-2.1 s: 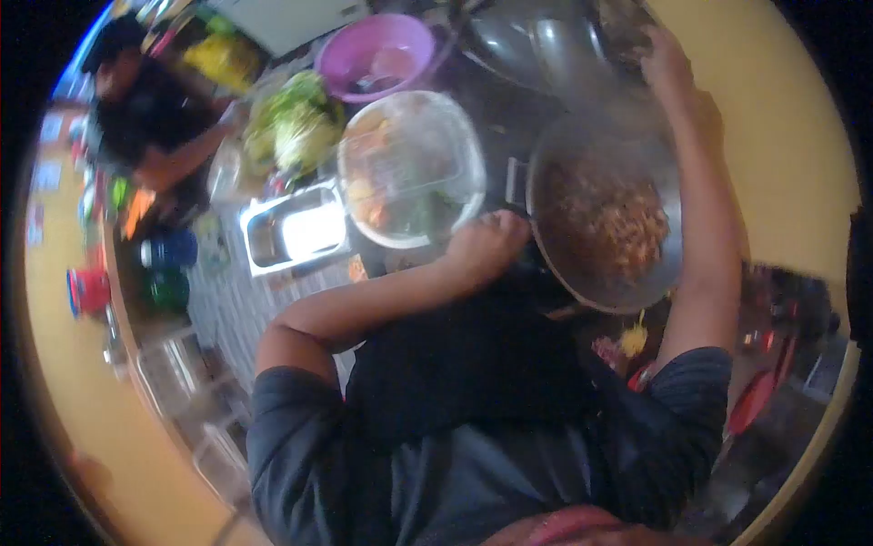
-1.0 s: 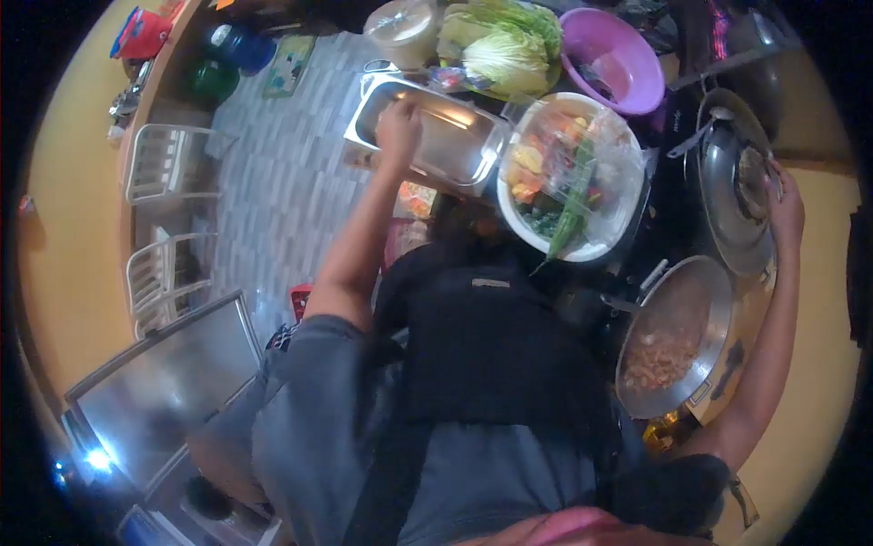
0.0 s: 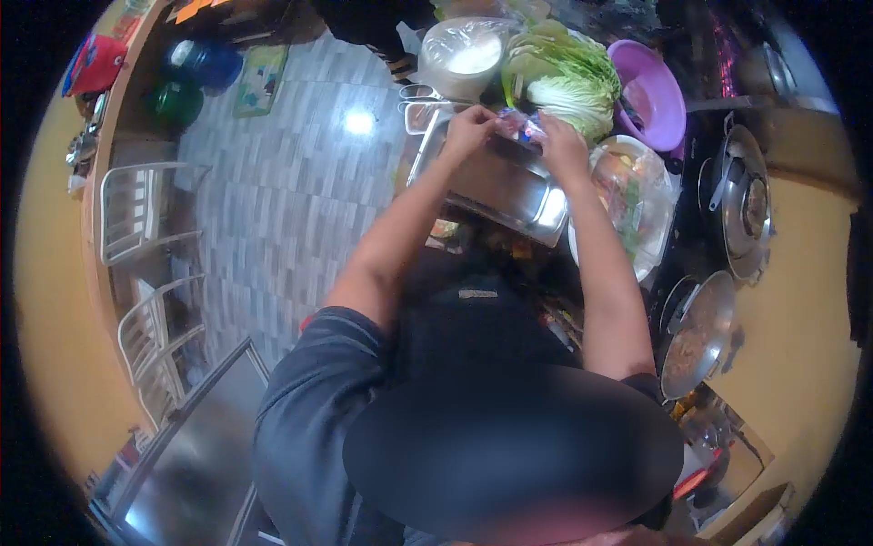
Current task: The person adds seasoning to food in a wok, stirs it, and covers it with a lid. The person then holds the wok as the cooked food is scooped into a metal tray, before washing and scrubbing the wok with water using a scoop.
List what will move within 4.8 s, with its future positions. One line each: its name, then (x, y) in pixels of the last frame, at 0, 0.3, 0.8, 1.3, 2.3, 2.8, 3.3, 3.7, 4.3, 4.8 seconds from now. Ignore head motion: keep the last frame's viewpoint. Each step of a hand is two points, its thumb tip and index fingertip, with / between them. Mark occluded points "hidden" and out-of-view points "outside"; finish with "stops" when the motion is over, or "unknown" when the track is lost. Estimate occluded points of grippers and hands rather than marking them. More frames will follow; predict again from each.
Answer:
small seasoning packet: (510, 126) (496, 126) (499, 134) (519, 115) (529, 114) (568, 166) (553, 187) (580, 211) (666, 357) (667, 400)
spare seasoning packet: (532, 134) (514, 135) (518, 137) hidden hidden (555, 111) stops
metal scissors: (420, 94) (420, 94) (420, 94) (420, 94) (420, 94) (419, 96) (391, 86) (322, 175) (592, 309) (650, 377)
left hand: (498, 124)/(496, 124) (486, 117)/(486, 113) (499, 129)/(502, 125) (522, 102)/(522, 103) (525, 100)/(528, 94) (402, 95)/(412, 86) (374, 82)/(384, 72) (340, 175)/(322, 151) (612, 344)/(629, 323) (645, 399)/(665, 391)
right hand: (541, 138)/(541, 113) (517, 144)/(520, 112) (515, 138)/(515, 118) (529, 108)/(527, 104) (543, 98)/(546, 93) (570, 161)/(566, 156) (560, 183)/(555, 179) (604, 213)/(597, 208) (680, 365)/(674, 351) (671, 407)/(667, 398)

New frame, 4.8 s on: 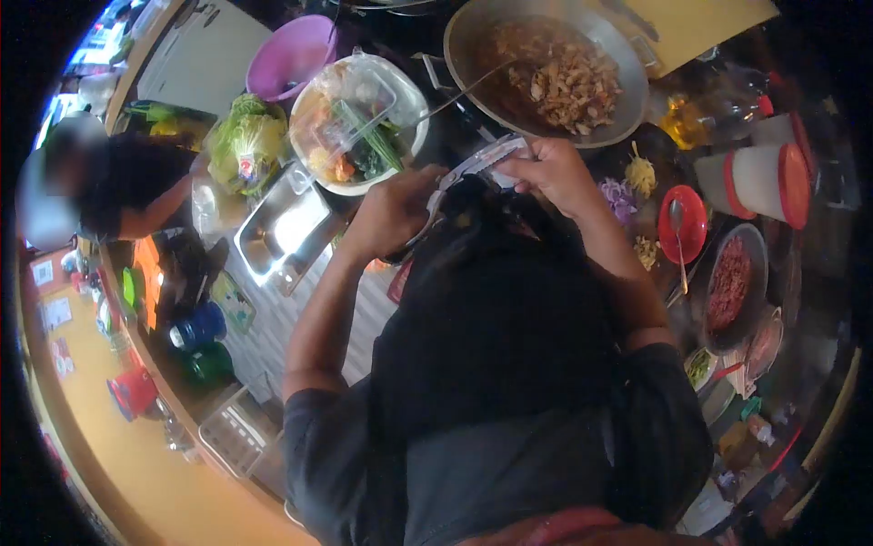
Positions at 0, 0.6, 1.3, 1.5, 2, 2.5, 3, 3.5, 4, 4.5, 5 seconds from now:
small seasoning packet: (510, 161) (499, 186) (494, 152) (588, 82) (584, 55) (573, 32) (601, 51) (603, 56) (602, 44) (624, 80) (620, 70)
metal scissors: (457, 177) (463, 221) (381, 239) hidden hidden hidden hidden hidden hidden hidden hidden
slotted metal spatula: (471, 89) (471, 89) (471, 89) (471, 89) (477, 83) (471, 47) (521, 50) (508, 76) (513, 81) (517, 88) (514, 37)
left hand: (429, 213)/(445, 172) (451, 244)/(455, 210) (387, 257)/(373, 253) (349, 167)/(332, 148) (436, 107)/(422, 97) (445, 53)/(446, 45) (474, 67)/(477, 63) (494, 91)/(511, 69) (443, 20)/(446, 13) (497, 78)/(498, 70) (475, 40)/(469, 49)
right hand: (500, 164)/(499, 162) (497, 199)/(493, 192) (491, 164)/(484, 146) (580, 89)/(580, 79) (598, 57)/(590, 46) (594, 30)/(596, 30) (611, 47)/(612, 42) (618, 51)/(619, 52) (608, 52)/(603, 44) (621, 83)/(621, 66) (620, 69)/(623, 53)

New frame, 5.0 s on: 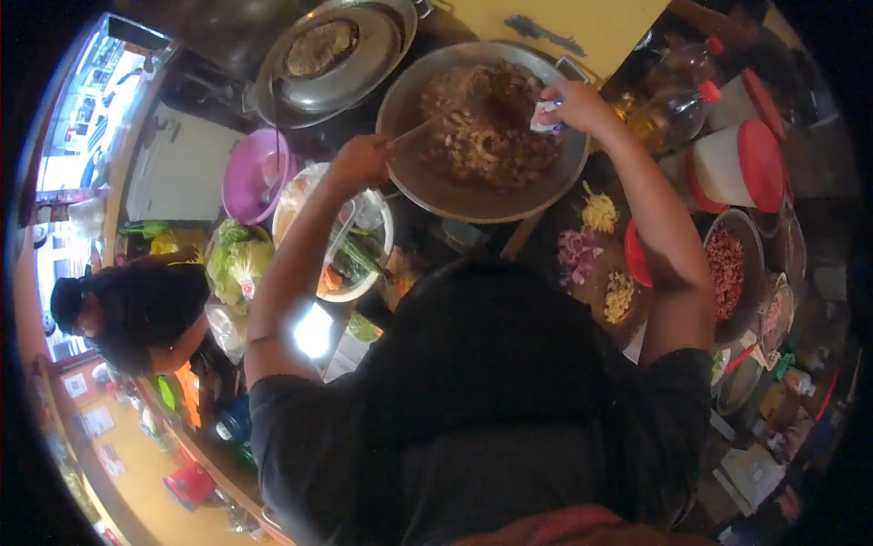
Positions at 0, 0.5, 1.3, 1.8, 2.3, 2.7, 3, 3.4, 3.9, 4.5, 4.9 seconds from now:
small seasoning packet: (547, 116) (547, 109) (528, 155) (525, 203) (423, 299) hidden hidden hidden hidden hidden hidden
slotted metal spatula: (436, 120) (431, 125) (479, 140) (455, 160) (433, 173) (409, 186) (458, 182) (406, 145) (422, 134) (440, 158) (427, 150)
metal spoon: (653, 262) (653, 262) (653, 262) (653, 262) (653, 262) (653, 262) (653, 262) (651, 259) (682, 234) (589, 141) (540, 122)
left hand: (394, 155)/(393, 163) (411, 158)/(410, 144) (468, 161)/(464, 154) (427, 197)/(418, 197) (401, 208)/(395, 201) (382, 229)/(380, 221) (437, 216)/(429, 213) (396, 157)/(391, 156) (383, 197)/(381, 188) (418, 178)/(415, 172) (402, 187)/(394, 177)
right hand: (547, 117)/(546, 95) (539, 113)/(546, 98) (527, 154)/(526, 142) (526, 206)/(527, 195) (418, 300)/(418, 295) (421, 315)/(418, 301) (623, 280)/(635, 274) (652, 294)/(663, 296) (694, 273)/(700, 278) (627, 150)/(624, 155) (577, 110)/(580, 114)

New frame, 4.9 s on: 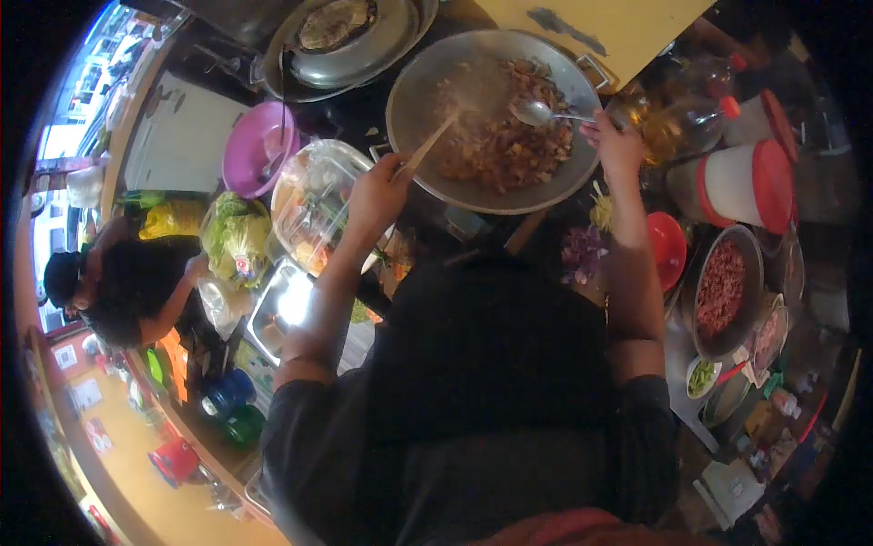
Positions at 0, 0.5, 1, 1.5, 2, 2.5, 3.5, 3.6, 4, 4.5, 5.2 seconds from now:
slotted metal spatula: (439, 134) (462, 89) (413, 117) (419, 155) (461, 126) (509, 120) (478, 97) (459, 121) (449, 169) (464, 160) (487, 140)
metal spoon: (557, 116) (528, 94) (611, 112) (745, 319) (712, 446) (708, 485) (739, 250) (712, 258) (662, 262) (658, 264) (659, 269)
left hand: (411, 169)/(403, 159) (407, 172)/(402, 153) (397, 163)/(394, 149) (335, 213)/(361, 184) (412, 165)/(420, 145) (476, 152)/(478, 133) (437, 143)/(442, 125) (442, 150)/(452, 134) (427, 200)/(438, 174) (443, 193)/(452, 172) (482, 179)/(476, 175)
right hand: (597, 109)/(598, 113) (577, 88)/(576, 91) (686, 93)/(679, 95) unknown

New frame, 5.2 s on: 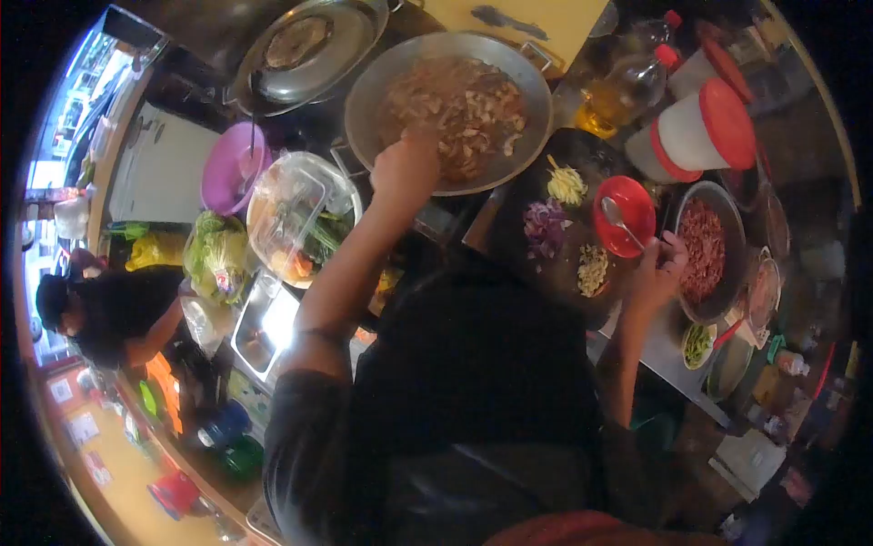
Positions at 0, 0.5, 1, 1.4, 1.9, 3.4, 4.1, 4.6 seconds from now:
small metal lid: (310, 52) (310, 52) (310, 52) (310, 52) (310, 52) (303, 60) (342, 39) (438, 119)
round cloth pot holder: (299, 41) (299, 41) (299, 41) (299, 41) (299, 41) (291, 48) outside (431, 93)
slotted metal spatula: (430, 120) (415, 162) (409, 139) (417, 155) (465, 148) (311, 165) (326, 150) (300, 141)
left hand: (428, 155)/(424, 155) (397, 200)/(402, 184) (390, 179)/(390, 177) (373, 211)/(378, 195) (429, 198)/(433, 184) (331, 228)/(324, 222) (346, 212)/(340, 202) (253, 149)/(236, 150)
right hand: (654, 240)/(666, 235) (634, 237)/(643, 233) (621, 230)/(629, 227) (636, 227)/(640, 209) (635, 230)/(651, 207) (291, 46)/(283, 39) outside (438, 97)/(429, 82)

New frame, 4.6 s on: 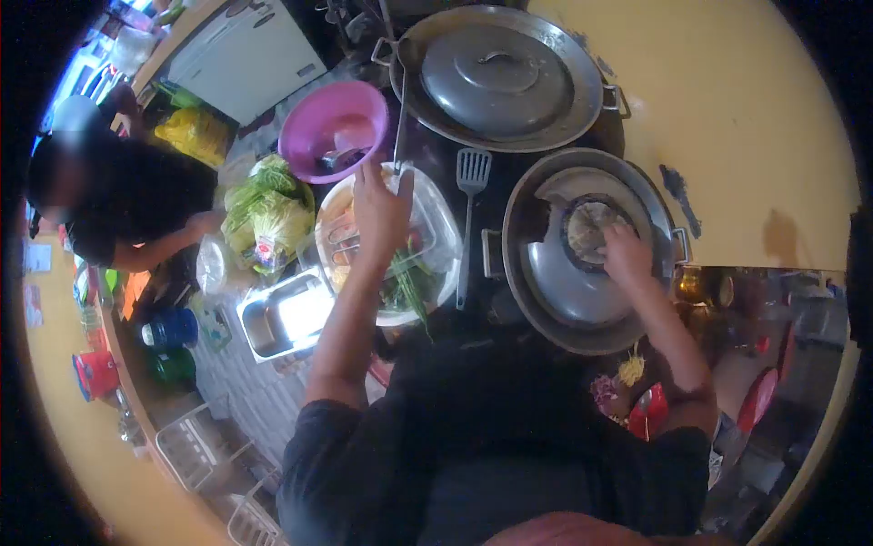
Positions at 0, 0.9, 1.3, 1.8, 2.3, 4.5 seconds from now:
large metal lid: (496, 79) (498, 93) (505, 99) (550, 145) (603, 211) hidden
round cloth pot holder: (595, 232) (485, 64) (520, 89) (571, 133) (628, 197) hidden
slotted metal spatula: (469, 212) hidden hidden hidden hidden (381, 443)
long metal ladle: (401, 109) (383, 131) (379, 168) hidden hidden hidden
left hand: (408, 175)/(385, 160) (379, 156)/(372, 146) (378, 171)/(364, 158) unknown
right hand: (605, 253)/(606, 232) (492, 42)/(490, 47) (491, 46)/(495, 46) unknown

